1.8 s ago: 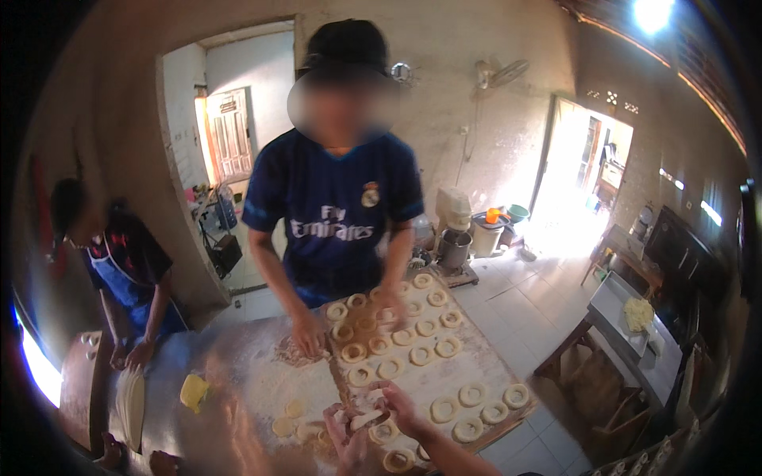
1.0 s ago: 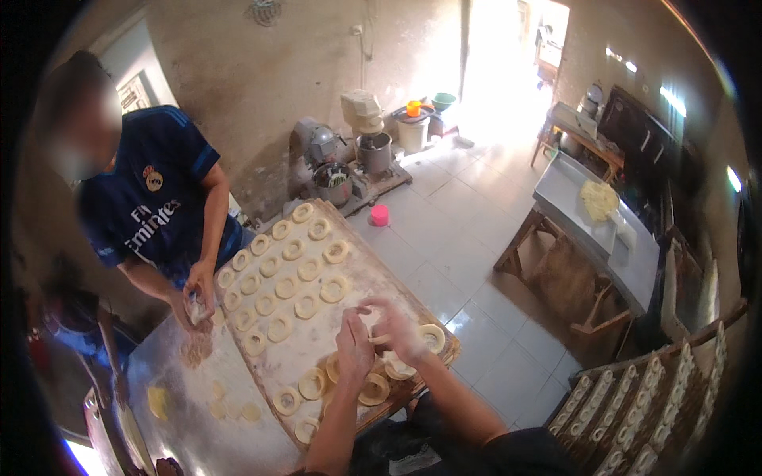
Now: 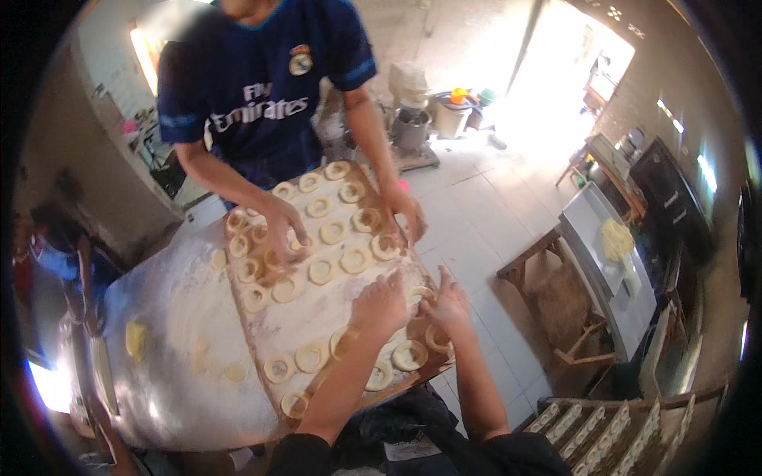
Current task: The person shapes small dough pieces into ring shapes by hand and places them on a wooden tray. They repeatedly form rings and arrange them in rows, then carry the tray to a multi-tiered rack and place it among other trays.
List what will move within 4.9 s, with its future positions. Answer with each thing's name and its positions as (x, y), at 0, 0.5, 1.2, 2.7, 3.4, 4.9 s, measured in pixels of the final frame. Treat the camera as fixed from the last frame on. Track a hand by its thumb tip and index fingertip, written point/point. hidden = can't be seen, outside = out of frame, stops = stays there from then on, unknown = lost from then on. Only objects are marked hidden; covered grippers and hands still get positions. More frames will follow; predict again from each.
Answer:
dough ring: hidden (254, 371) (239, 367) (325, 342) (309, 310) (329, 302)
left hand: (415, 305)/(397, 270) (253, 373)/(248, 366) (224, 378)/(224, 371) (292, 324)/(302, 323) (276, 279)/(264, 276) (199, 371)/(194, 363)
right hand: (425, 303)/(445, 268) (265, 363)/(261, 350) (223, 374)/(220, 352) (323, 318)/(299, 308) (303, 274)/(314, 260) (197, 360)/(193, 340)

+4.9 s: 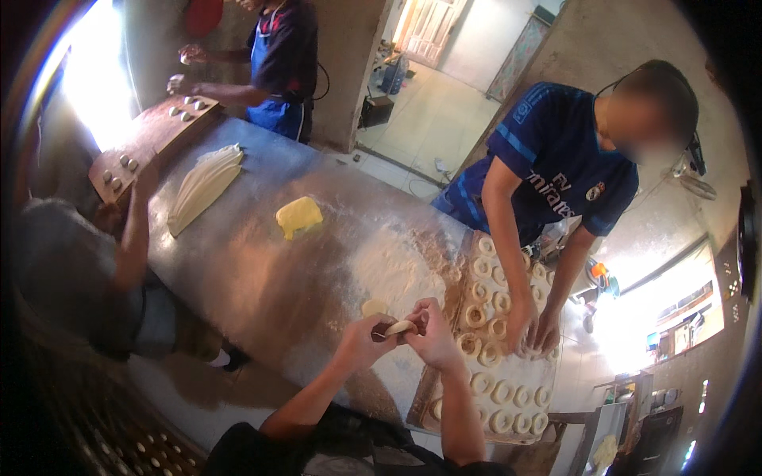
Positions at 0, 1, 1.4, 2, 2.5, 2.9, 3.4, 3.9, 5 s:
wooden tray of dough rings: (500, 345) (500, 345) (500, 345) (500, 345) (500, 345) (500, 345) (498, 348) (500, 343) (536, 360)
dough ring: (543, 396) (543, 396) (543, 396) (543, 396) (543, 396) (543, 396) (543, 396) (542, 396) (590, 395)
dough ring: (489, 352) (489, 352) (489, 352) (489, 352) (489, 352) (489, 352) (489, 352) (499, 353) (538, 376)
dough ring: (400, 327) (477, 364) (534, 380) (562, 375) (542, 375) (548, 372) (548, 372) (549, 373) (590, 374)
left hand: (396, 336)/(391, 324) (469, 341)/(463, 340) (532, 354)/(529, 352) (566, 355)/(560, 353) (540, 368)/(540, 343) (526, 422)/(520, 409) (412, 392)/(395, 389) (441, 384)/(415, 379) (495, 463)/(493, 442)
right hand: (399, 325)/(410, 308) (486, 349)/(481, 330) (551, 370)/(540, 353) (579, 365)/(571, 353) (539, 371)/(554, 361) (556, 394)/(564, 387) (542, 420)/(537, 421) (554, 405)/(538, 411) (589, 392)/(571, 395)

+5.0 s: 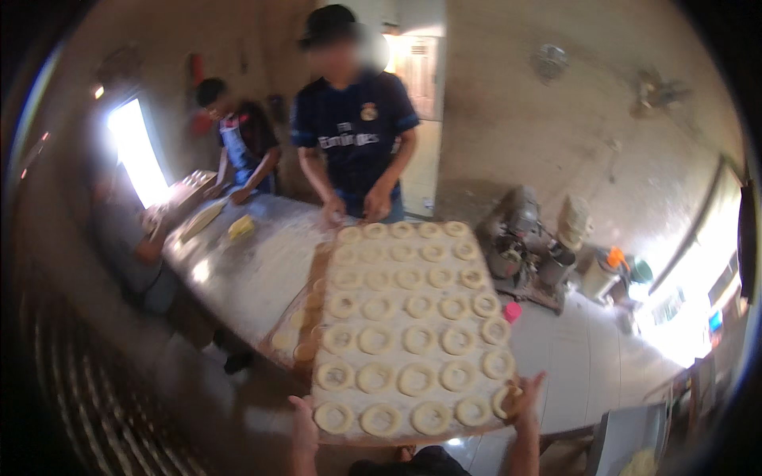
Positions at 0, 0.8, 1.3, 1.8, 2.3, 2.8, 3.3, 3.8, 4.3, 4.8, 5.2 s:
wooden tray of dough rings: (413, 319) (548, 248) (355, 227) outside outside outside outside outside outside outside outside
dough ring: (498, 364) hidden hidden (414, 443) (366, 457) outside outside outside outside outside outside
dough ring: (418, 339) hidden hidden outside outside outside outside outside outside hidden hidden
dough ring: (495, 332) hidden hidden (366, 447) (341, 460) outside outside outside outside hidden hidden
left hand: (288, 395)/(323, 392) outside outside/(549, 473) outside outside outside outside outside outside outside outside
right hand: (533, 373)/(508, 382) (661, 257)/(629, 268) (535, 178)/(513, 176) (384, 346)/(365, 360) (371, 435)/(362, 428) (312, 458)/(320, 455) (258, 467)/(265, 469) (240, 469)/outside (247, 464)/(249, 468) outside outside

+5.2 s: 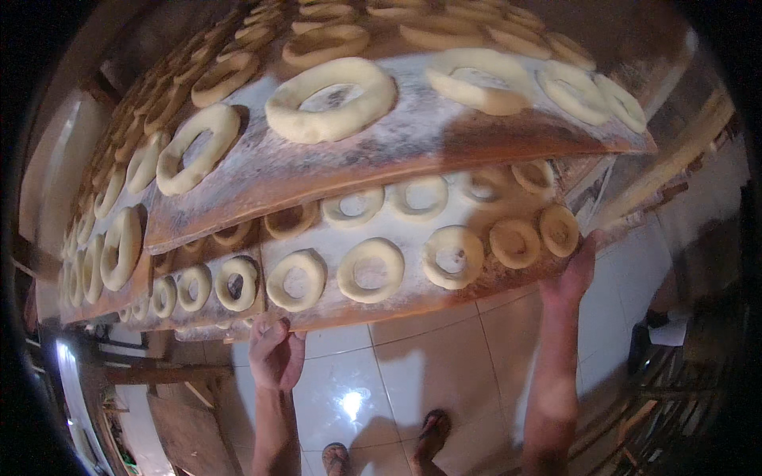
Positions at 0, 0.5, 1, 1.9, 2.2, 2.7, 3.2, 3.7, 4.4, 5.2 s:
wooden tray of dough rings: (411, 220) (434, 205) (447, 221) hidden hidden hidden hidden hidden hidden hidden
dough ring: (533, 175) (527, 156) hidden hidden hidden hidden hidden hidden hidden hidden
left hand: (279, 327)/(277, 297) (265, 312)/(274, 294) (308, 424)/(320, 402) unknown
right hand: (594, 233)/(563, 213) (596, 204)/(559, 178) (551, 430)/(528, 422) unknown

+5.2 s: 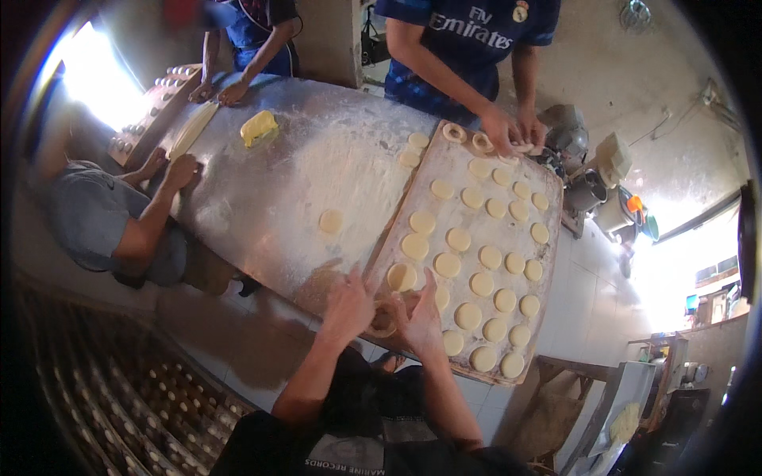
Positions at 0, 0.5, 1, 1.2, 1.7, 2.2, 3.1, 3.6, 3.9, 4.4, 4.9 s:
dough ring: (437, 296) (437, 296) (406, 245) (366, 209) (349, 208) (340, 220) (418, 271) (415, 281) (400, 281) (399, 279) (394, 278)
flat dough disc: (401, 276) (401, 276) (384, 253) (339, 241) (334, 229) stops
dough ring: hidden hidden hidden hidden hidden hidden (447, 265) (447, 265) (447, 265) (447, 265) (410, 221)
flat dough disc: (414, 246) (414, 246) (414, 246) (414, 246) (414, 246) (414, 246) (414, 246) (414, 246) (414, 246) (414, 246) (387, 221)
left hand: (373, 286)/(362, 269) (377, 310)/(374, 272) (379, 264)/(377, 253) (341, 243)/(343, 230) (347, 219)/(349, 210) (346, 216)/(340, 186) (405, 248)/(412, 245) (403, 250)/(408, 247) (401, 243)/(392, 231) (397, 270)/(393, 241) (386, 216)/(384, 207)
right hand: (400, 301)/(419, 279) (396, 313)/(416, 287) (402, 255)/(413, 241) (371, 213)/(379, 202) (350, 218)/(365, 196) (363, 229)/(363, 199) (423, 261)/(417, 242) (427, 259)/(418, 243) (422, 252)/(440, 243) (424, 277)/(450, 257) (412, 224)/(420, 215)

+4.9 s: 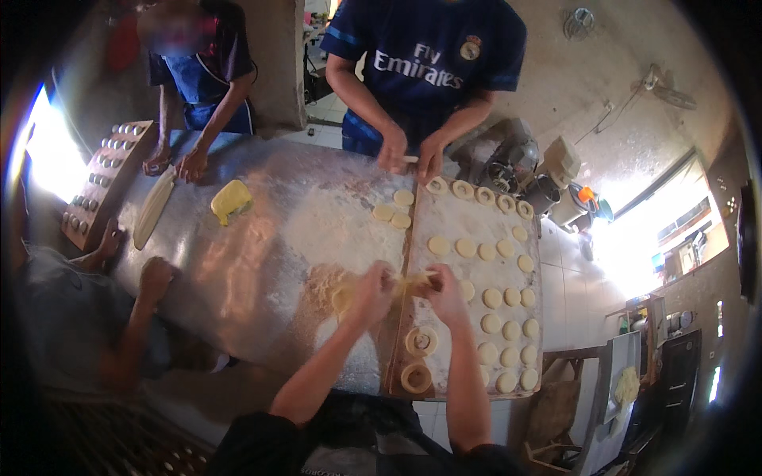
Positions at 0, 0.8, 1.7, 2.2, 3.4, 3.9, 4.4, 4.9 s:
dough ring: (420, 283) (376, 284) (433, 326) (471, 342) (447, 375) (444, 376) (447, 384) (447, 384)
flat dough disc: (396, 287) (355, 319) (355, 319) (355, 319) (355, 319) (355, 319) (355, 319) hidden
flat dough disc: hidden hidden (490, 380) hidden hidden hidden (485, 388) (393, 272)
flat dough disc: hidden hidden (490, 353) (490, 353) (490, 353) (490, 353) (492, 350) (347, 286)
left hand: (395, 282)/(390, 274) (371, 292)/(371, 282) (421, 306)/(418, 299) (454, 322)/(454, 320) (437, 360)/(416, 336) (438, 380)/(430, 347) (493, 353)/(490, 343) (369, 288)/(370, 281)
right hand: (421, 286)/(425, 274) (378, 290)/(391, 260) (435, 321)/(440, 288) (485, 330)/(471, 306) (466, 365)/(480, 336) (459, 375)/(470, 347) (483, 389)/(487, 381) (398, 277)/(396, 265)

